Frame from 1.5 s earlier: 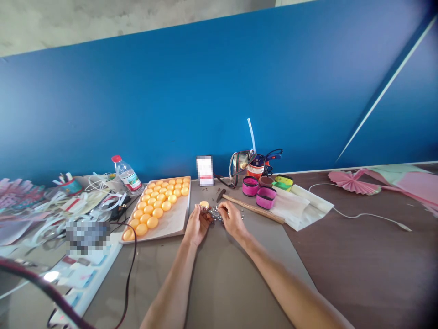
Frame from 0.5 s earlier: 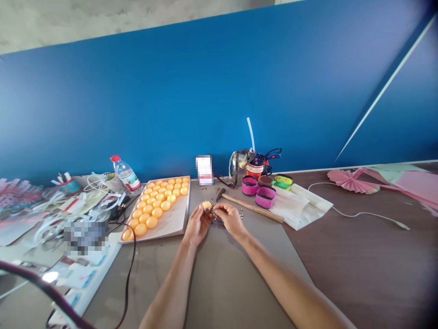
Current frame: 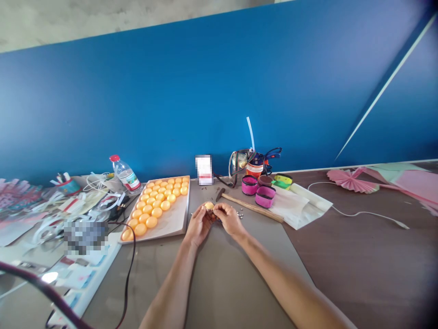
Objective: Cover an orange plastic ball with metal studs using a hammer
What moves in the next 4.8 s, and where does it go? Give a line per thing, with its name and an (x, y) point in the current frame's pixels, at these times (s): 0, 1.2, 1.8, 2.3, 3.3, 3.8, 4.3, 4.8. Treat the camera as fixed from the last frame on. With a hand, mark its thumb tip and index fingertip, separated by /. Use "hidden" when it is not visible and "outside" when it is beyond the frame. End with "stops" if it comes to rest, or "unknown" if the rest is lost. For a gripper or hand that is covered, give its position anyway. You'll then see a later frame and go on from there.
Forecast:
orange plastic ball with metal studs: (209, 207) (209, 208) (211, 208) (204, 206) (201, 209) stops
wooden-handled hammer: (250, 207) (250, 207) (250, 207) (250, 207) (249, 208) (241, 200) (232, 204) (229, 206)
left hand: (205, 206)/(209, 204) (206, 207)/(210, 204) (208, 209)/(211, 204) (199, 204)/(207, 203) (193, 203)/(204, 208) (192, 202)/(203, 207) (190, 202)/(199, 210) (190, 202)/(198, 210)
right hand: (215, 211)/(214, 211) (215, 211)/(215, 213) (214, 210)/(217, 213) (225, 208)/(221, 206) (243, 205)/(239, 200) (236, 200)/(232, 194) (228, 206)/(223, 202) (226, 206)/(221, 202)

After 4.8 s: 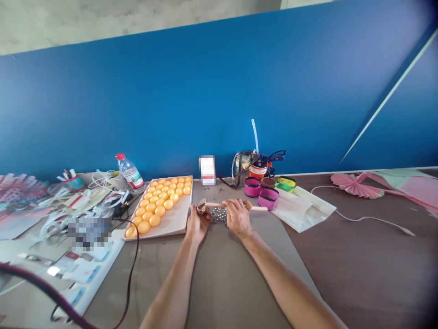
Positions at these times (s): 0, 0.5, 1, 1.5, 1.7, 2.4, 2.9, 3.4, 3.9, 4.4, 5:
orange plastic ball with metal studs: (202, 209) (201, 208) (205, 208) (206, 208) (206, 208) (207, 208) (206, 207) (209, 207) (213, 208) stops
wooden-handled hammer: (233, 207) (241, 202) (254, 205) (255, 207) stops
left hand: (194, 202)/(202, 210) (193, 202)/(201, 210) (202, 203)/(206, 204) (202, 204)/(206, 206) (203, 204)/(207, 206) (203, 204)/(207, 202) (200, 203)/(207, 201) (205, 204)/(211, 208) (209, 205)/(216, 209) (210, 206)/(215, 210) (213, 209)/(215, 208)
right hand: (230, 207)/(224, 203) (236, 203)/(231, 198) (244, 201)/(242, 197) (247, 204)/(243, 201) (247, 205)/(243, 201) (242, 206)/(237, 205) (230, 204)/(226, 203) (220, 210)/(219, 210) stops

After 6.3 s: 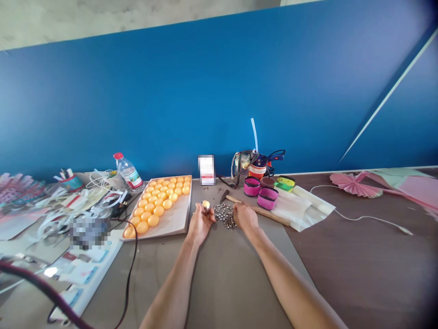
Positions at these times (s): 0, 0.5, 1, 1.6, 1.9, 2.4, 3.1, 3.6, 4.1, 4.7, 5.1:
wooden-handled hammer: (255, 208) (255, 208) (255, 208) (255, 208) (255, 208) (255, 208) (255, 208) (255, 208) (255, 209) (235, 205) (236, 205)
left hand: (199, 203)/(205, 209) (200, 203)/(207, 209) (202, 203)/(210, 207) (207, 204)/(213, 208) (208, 204)/(215, 208) (209, 205)/(216, 209) (212, 208)/(217, 209) (202, 203)/(209, 210) (201, 203)/(207, 210) (198, 202)/(204, 207) (193, 202)/(201, 207)
right hand: (237, 210)/(234, 211) (235, 208)/(231, 207) (226, 207)/(224, 206) (218, 211)/(218, 211) (217, 211)/(218, 212) (217, 212)/(218, 212) (216, 212)/(219, 212) (238, 205)/(237, 198) (246, 205)/(242, 200) (231, 205)/(227, 202) (231, 206)/(226, 203)

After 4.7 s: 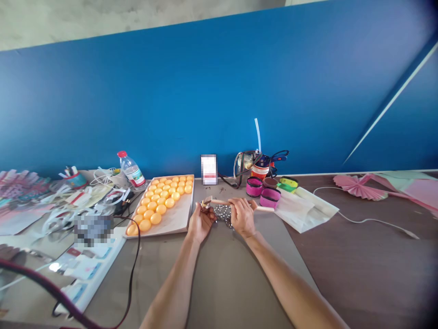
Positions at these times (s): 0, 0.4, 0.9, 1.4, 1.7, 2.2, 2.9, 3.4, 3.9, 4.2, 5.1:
wooden-handled hammer: (238, 205) (239, 205) (235, 206) (257, 204) (259, 207) stops
right hand: (234, 205)/(229, 202) (234, 205)/(229, 203) (232, 205)/(227, 202) (248, 201)/(244, 198) (248, 204)/(243, 202) (230, 211)/(229, 209) (230, 208)/(228, 209) (225, 212)/(226, 206) (221, 219)/(223, 209) (224, 213)/(224, 214) (226, 208)/(223, 207)

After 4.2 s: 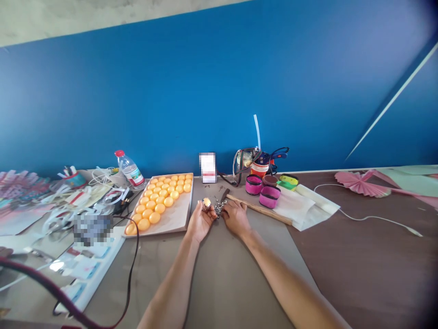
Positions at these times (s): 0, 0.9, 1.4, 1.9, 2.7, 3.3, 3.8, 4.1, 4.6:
orange plastic ball with metal studs: (207, 204) (209, 204) (211, 206) (212, 206) (213, 206) (214, 206) (215, 207) (215, 206) (209, 206)
left hand: (202, 201)/(208, 205) (205, 202)/(211, 206) (208, 203)/(213, 206) (209, 204)/(212, 204) (210, 205)/(214, 204) (211, 206)/(214, 204) (212, 207)/(215, 205) (211, 206)/(216, 206) (205, 202)/(212, 206)
right hand: (223, 212)/(222, 213) (224, 207)/(222, 207) (222, 207)/(223, 207) (224, 203)/(226, 202) (218, 210)/(217, 209) (217, 211)/(218, 211) (216, 210)/(220, 212) (218, 207)/(221, 210) (244, 206)/(241, 199)

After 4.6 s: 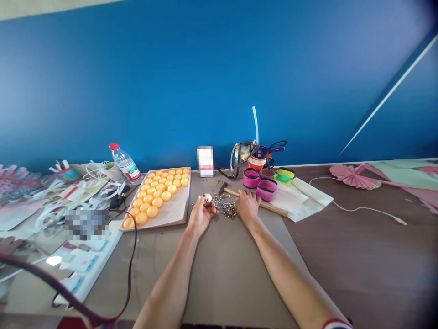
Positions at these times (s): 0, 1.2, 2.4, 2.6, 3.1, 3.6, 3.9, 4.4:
wooden-handled hammer: (252, 201) (234, 194) (254, 201) stops
right hand: (241, 199)/(238, 192) (231, 196)/(225, 193) (234, 197)/(232, 198) (224, 204)/(225, 202) (227, 205)/(223, 206) (225, 201)/(218, 200) (223, 202)/(220, 203) (218, 201)/(217, 201)

